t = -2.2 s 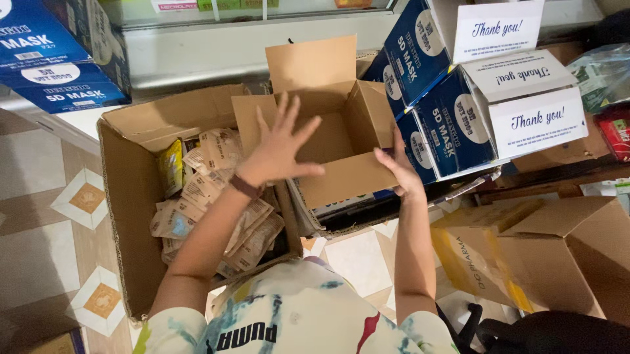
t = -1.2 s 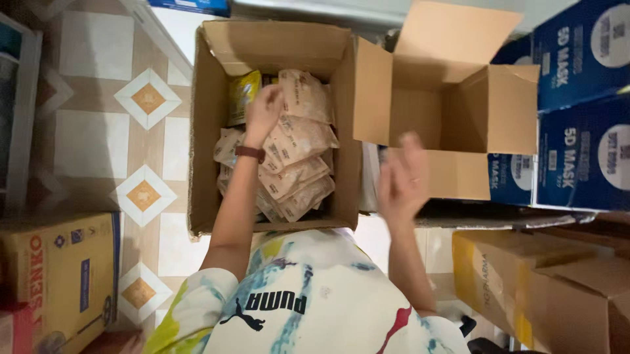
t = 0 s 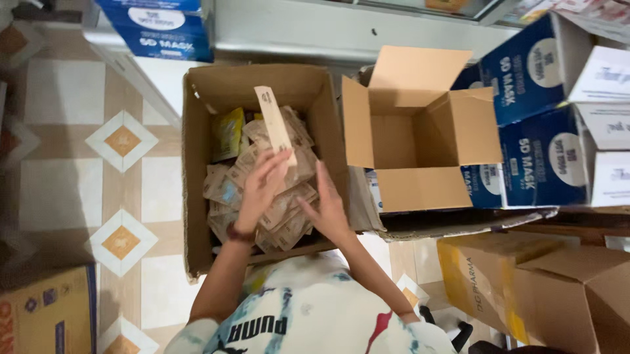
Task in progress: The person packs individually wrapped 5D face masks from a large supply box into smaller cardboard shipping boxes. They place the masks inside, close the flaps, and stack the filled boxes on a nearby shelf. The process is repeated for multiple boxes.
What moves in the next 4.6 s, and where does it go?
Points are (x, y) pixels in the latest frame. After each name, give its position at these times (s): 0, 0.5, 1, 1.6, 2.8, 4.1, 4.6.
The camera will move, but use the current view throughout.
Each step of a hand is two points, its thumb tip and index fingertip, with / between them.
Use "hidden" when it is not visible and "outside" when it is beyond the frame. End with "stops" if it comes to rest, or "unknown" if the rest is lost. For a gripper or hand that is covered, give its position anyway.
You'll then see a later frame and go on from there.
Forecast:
beige 5D mask packet: (277, 126) (357, 153) (382, 150) (457, 105) (386, 136) (398, 145) (398, 145)
beige 5D mask packet: hidden hidden (295, 136) (295, 136) (295, 136) (278, 136) (277, 134)
left hand: (286, 170)/(290, 153) (313, 180)/(284, 148) (335, 161)/(337, 152) (354, 146)/(355, 124) (351, 157)/(350, 134) (291, 162)/(276, 138) (272, 163)/(275, 151)
right hand: (300, 199)/(320, 163) (364, 197)/(360, 176) (431, 195)/(421, 163) (483, 113)/(484, 97) (416, 132)/(416, 103) (385, 168)/(384, 161) (385, 168)/(382, 163)

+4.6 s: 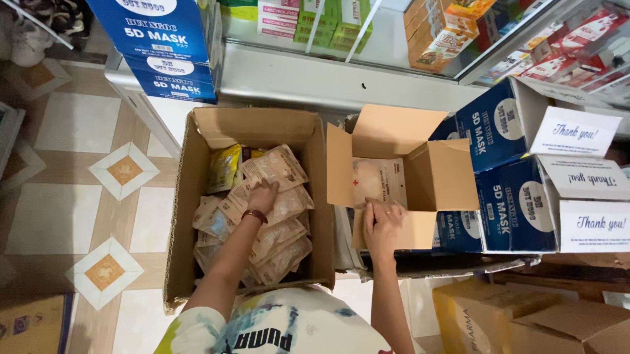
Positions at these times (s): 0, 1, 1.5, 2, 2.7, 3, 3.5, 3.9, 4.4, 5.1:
beige 5D mask packet: (275, 170) (253, 154) (338, 151) (372, 149) (367, 173) (370, 149) (419, 157) (387, 174) (376, 176) (374, 178)
left hand: (267, 197)/(271, 186) (199, 168)/(203, 158) (284, 161)/(289, 148) (317, 175)/(324, 162) (348, 192)/(349, 179) (353, 187)/(359, 179) (339, 193)/(335, 170) (337, 197)/(339, 179) (340, 198)/(343, 183) (341, 197)/(346, 183)
right hand: (370, 204)/(368, 200) (369, 205)/(368, 199) (347, 226)/(358, 197) (369, 204)/(375, 190) (403, 196)/(400, 197) (413, 186)/(417, 168) (451, 165)/(463, 141) (409, 174)/(407, 156) (400, 179)/(390, 176) (366, 197)/(362, 190)

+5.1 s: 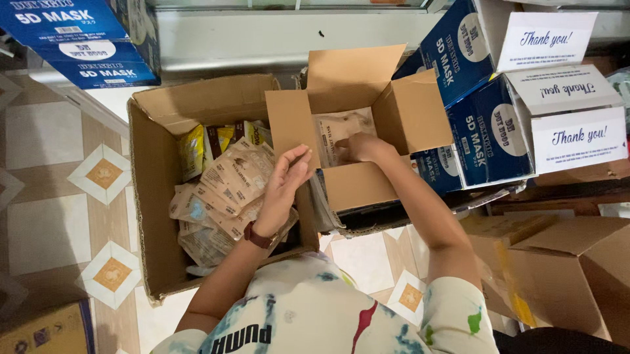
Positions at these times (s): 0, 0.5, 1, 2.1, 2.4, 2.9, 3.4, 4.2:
beige 5D mask packet: (241, 172) (241, 172) (244, 175) (200, 142) (252, 124) (341, 122) (392, 101) (348, 127)
left hand: (302, 164)/(307, 148) (210, 140)/(212, 136) (278, 193)/(258, 165) (181, 158)/(192, 147) (228, 157)/(233, 138) (317, 170)/(316, 147) (311, 176)/(319, 161) (328, 196)/(336, 186)
right hand: (341, 158)/(336, 151) (321, 165)/(321, 151) (323, 165)/(322, 158) (323, 161)/(321, 152) (322, 169)/(322, 161) (372, 152)/(373, 139) (427, 105)/(427, 102) (375, 130)/(381, 123)

